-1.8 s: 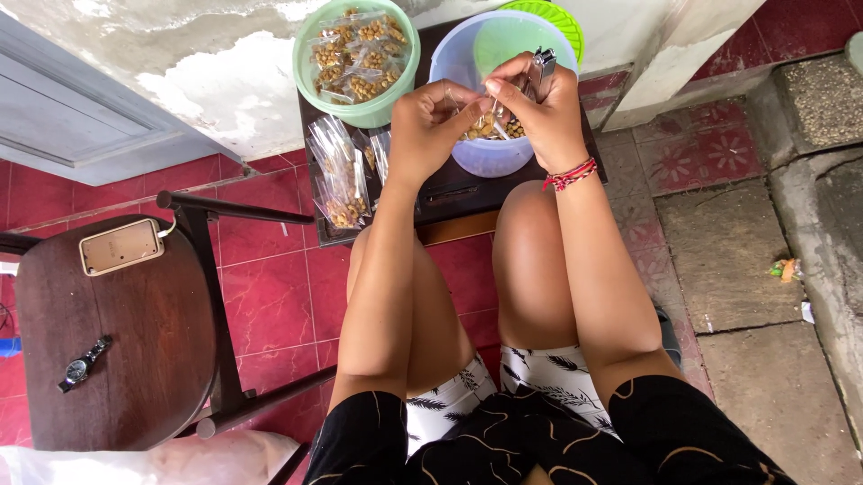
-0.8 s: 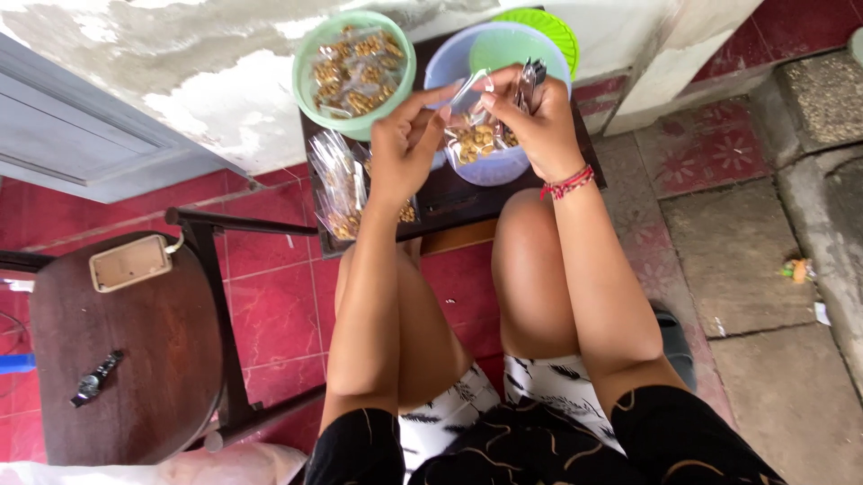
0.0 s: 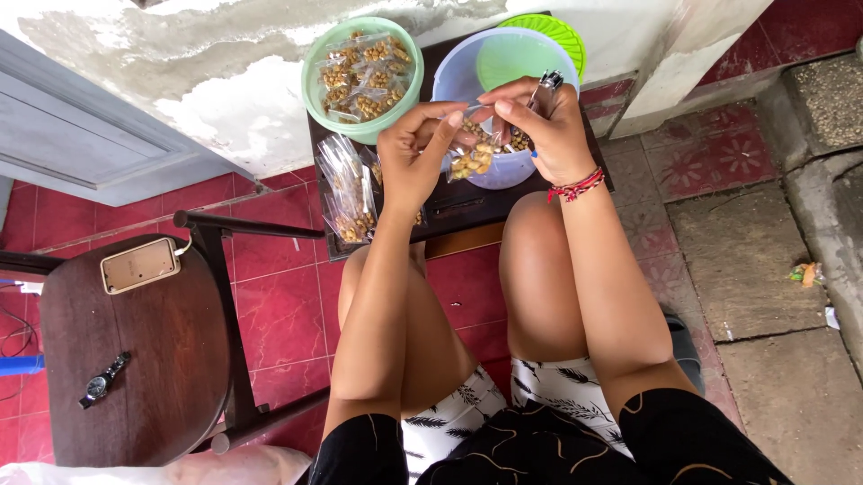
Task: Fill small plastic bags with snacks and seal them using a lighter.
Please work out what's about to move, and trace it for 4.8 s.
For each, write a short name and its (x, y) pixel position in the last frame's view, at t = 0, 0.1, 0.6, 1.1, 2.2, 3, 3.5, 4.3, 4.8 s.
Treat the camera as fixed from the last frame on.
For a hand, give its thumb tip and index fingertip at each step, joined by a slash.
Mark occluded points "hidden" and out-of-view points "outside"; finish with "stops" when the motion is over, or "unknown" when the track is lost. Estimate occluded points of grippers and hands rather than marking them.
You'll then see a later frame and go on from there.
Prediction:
small clear plastic bag of peanuts: (471, 150) (471, 149) (472, 144) (473, 145) (469, 152) (479, 147) (477, 150) (483, 161) (482, 167)
left hand: (457, 118)/(465, 107) (458, 116)/(465, 107) (470, 120)/(466, 111) (463, 117)/(470, 114) (463, 119)/(469, 112) (460, 120)/(469, 105) (459, 124)/(468, 111) (463, 138)/(468, 117) (458, 135)/(469, 129)
right hand: (497, 102)/(484, 104) (492, 100)/(483, 106) (483, 105)/(483, 102) (486, 108)/(481, 106) (478, 111)/(478, 116) (489, 108)/(484, 103) (486, 112)/(480, 99) (496, 116)/(491, 112) (494, 122)/(498, 120)

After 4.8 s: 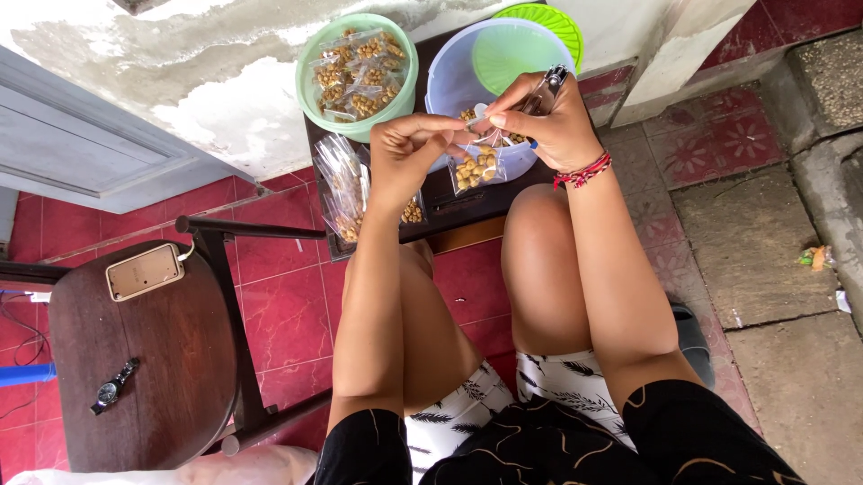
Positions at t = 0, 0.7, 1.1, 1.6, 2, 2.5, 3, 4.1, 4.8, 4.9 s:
small clear plastic bag of peanuts: (477, 162) (464, 155) (461, 150) (463, 140) (471, 133) (474, 134) (477, 136) (476, 143) (472, 145) (468, 146)
metal stapler with blue tip: (545, 92) (537, 94) (524, 96) (525, 89) (527, 86) (528, 86) (528, 83) (518, 98) stops
left hand: (452, 130)/(462, 124) (436, 133)/(459, 129) (436, 129)/(456, 127) (463, 118)/(453, 114) (469, 116)/(454, 95) (465, 118)/(466, 111) (464, 117)/(465, 110) (470, 123)/(472, 116) (459, 123)/(464, 116) (454, 124)/(461, 118)
right hand: (488, 116)/(492, 113) (486, 116)/(485, 114) (482, 115)/(477, 118) (475, 108)/(477, 107) (477, 99)/(483, 100) (485, 101)/(486, 102) (481, 103)/(479, 103) (474, 111)/(472, 111) stops

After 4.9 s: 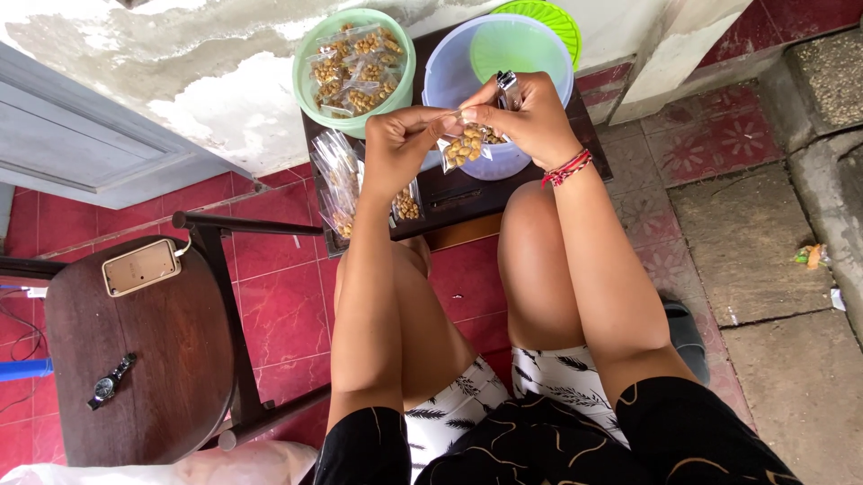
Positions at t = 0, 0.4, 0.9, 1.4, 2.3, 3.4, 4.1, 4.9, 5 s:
metal stapler with blue tip: (508, 92) (510, 90) (514, 87) (513, 86) (506, 95) (509, 92) (521, 86) stops
right hand: (464, 110)/(466, 107) (467, 106)/(461, 107) (469, 101)/(470, 102) (469, 97)/(468, 105) (466, 107)/(468, 111) (471, 105)/(469, 106) (479, 102)/(471, 100) stops

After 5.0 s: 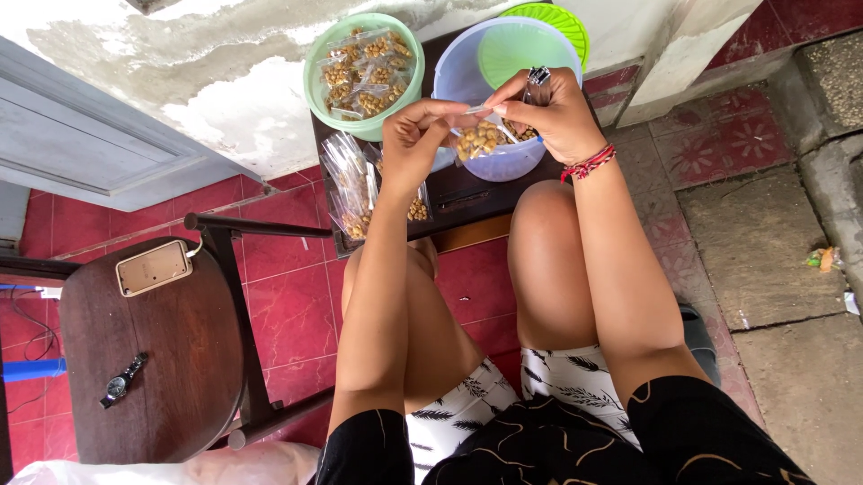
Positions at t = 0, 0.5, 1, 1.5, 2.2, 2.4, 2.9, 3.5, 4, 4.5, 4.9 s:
small clear plastic bag of peanuts: (477, 136) (476, 129) (477, 125) (481, 128) (471, 129) (471, 125) (476, 114) (418, 88) (418, 88) (458, 95) (488, 118)
metal stapler with blue tip: (537, 89) (531, 86) (528, 84) (521, 91) (525, 90) (526, 86) (540, 76) (470, 158) (495, 193) (556, 78) (549, 64)
left hand: (451, 115)/(466, 109) (466, 114)/(455, 79) (471, 109)/(471, 101) (476, 111)/(474, 103) (455, 116)/(464, 104) (454, 107)/(460, 98) (455, 100)/(457, 89) (391, 85)/(386, 74) (393, 86)/(387, 74) (427, 91)/(430, 82) (483, 97)/(484, 83)
right hand: (494, 104)/(488, 104) (489, 102)/(486, 100) (487, 100)/(485, 91) (484, 102)/(486, 105) (484, 103)/(483, 101) (487, 97)/(487, 94) (495, 88)/(497, 86) (469, 178)/(462, 173) (507, 216)/(527, 200) (522, 112)/(523, 71) (514, 95)/(524, 62)

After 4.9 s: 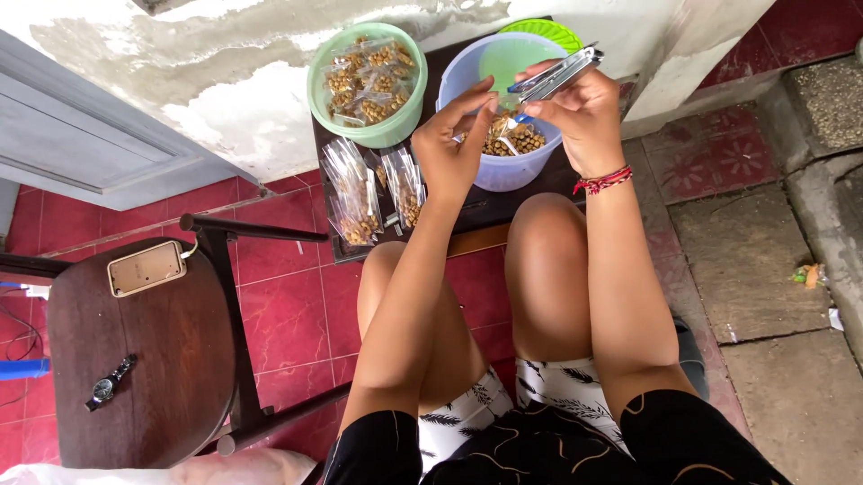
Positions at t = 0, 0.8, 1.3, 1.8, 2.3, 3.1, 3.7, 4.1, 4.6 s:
small clear plastic bag of peanuts: (495, 127) (500, 135) (512, 136) (524, 138) (524, 141) (527, 138) (508, 136) (462, 138) (444, 205)
metal stapler with blue tip: (556, 77) (553, 79) (549, 79) (542, 79) (540, 78) (553, 73) (543, 77) (551, 74) (525, 99)
left hand: (491, 106)/(493, 93) (505, 112)/(503, 98) (507, 113)/(506, 109) (529, 133)/(514, 127) (527, 133)/(517, 130) (526, 137)/(514, 113) (507, 129)/(500, 106) (447, 133)/(445, 125) (434, 189)/(436, 186)
right hand: (521, 105)/(531, 74) (523, 102)/(534, 90) (522, 106)/(531, 91) (514, 104)/(523, 93) (515, 104)/(521, 94) (534, 89)/(533, 88) (527, 88)/(528, 82) (542, 69)/(542, 69) (532, 80)/(539, 86)

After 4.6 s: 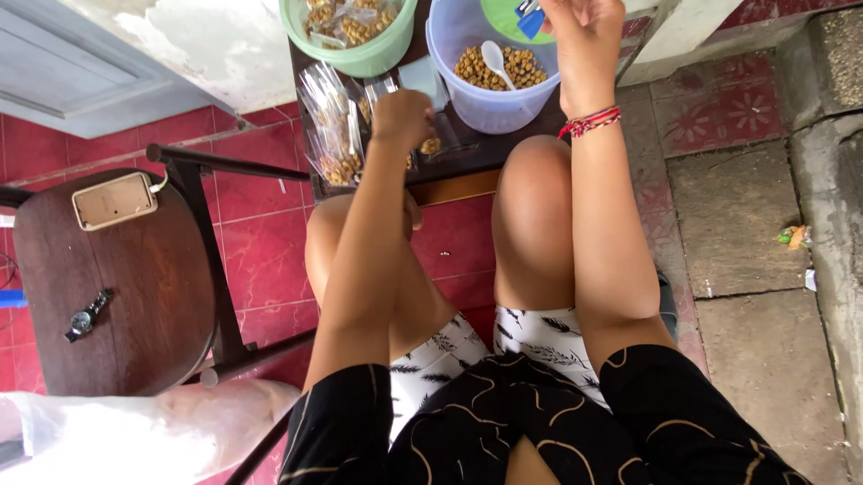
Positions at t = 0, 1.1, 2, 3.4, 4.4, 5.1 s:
metal stapler with blue tip: (531, 13) (485, 2) (412, 44) outside (455, 6) (437, 46)
left hand: (424, 124)/(427, 120) (484, 45)/outside outside (461, 21)/(467, 59) (444, 18)/(452, 72) (437, 18)/(441, 69)
right hand: outside (484, 30)/(494, 41) (450, 50)/(483, 114) (479, 6)/outside (460, 16)/(457, 27) (447, 31)/(437, 30)

